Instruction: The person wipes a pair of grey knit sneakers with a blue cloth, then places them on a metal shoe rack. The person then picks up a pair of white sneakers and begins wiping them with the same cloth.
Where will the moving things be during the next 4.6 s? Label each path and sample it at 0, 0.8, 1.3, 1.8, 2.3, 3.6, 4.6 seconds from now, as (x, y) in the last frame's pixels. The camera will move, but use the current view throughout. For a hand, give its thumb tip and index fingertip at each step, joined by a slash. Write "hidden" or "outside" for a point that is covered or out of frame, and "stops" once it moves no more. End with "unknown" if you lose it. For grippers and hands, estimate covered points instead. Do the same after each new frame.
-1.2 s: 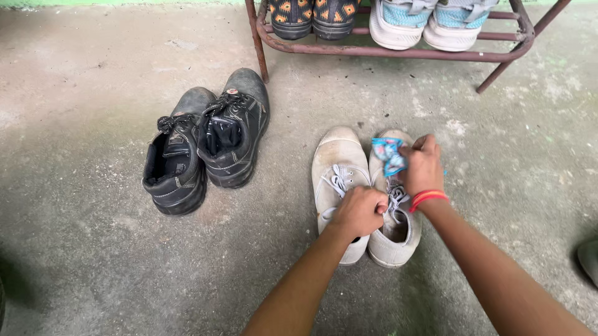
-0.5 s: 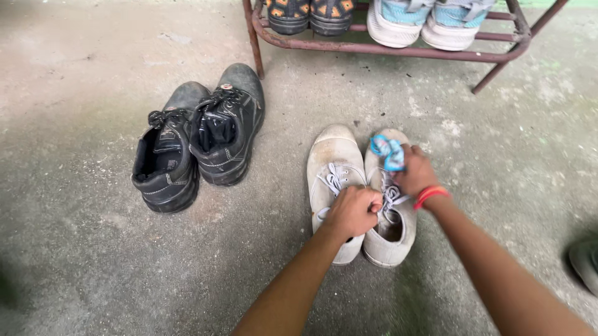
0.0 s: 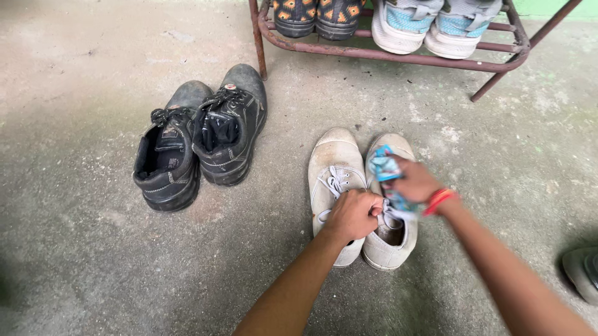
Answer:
blue patterned cloth: (387, 172) (382, 174) (381, 149) (376, 159) (380, 159) (388, 152) (455, 204)
left hand: (369, 216)/(372, 215) (370, 212)/(373, 211) (370, 215)/(371, 213) (370, 213)/(371, 212) (371, 214)/(372, 213) (369, 212)/(369, 212) (421, 252)/(406, 216)
right hand: (391, 186)/(384, 162) (381, 186)/(383, 172) (382, 164)/(391, 137) (383, 172)/(390, 152) (384, 175)/(393, 153) (395, 166)/(398, 140) (451, 201)/(452, 196)

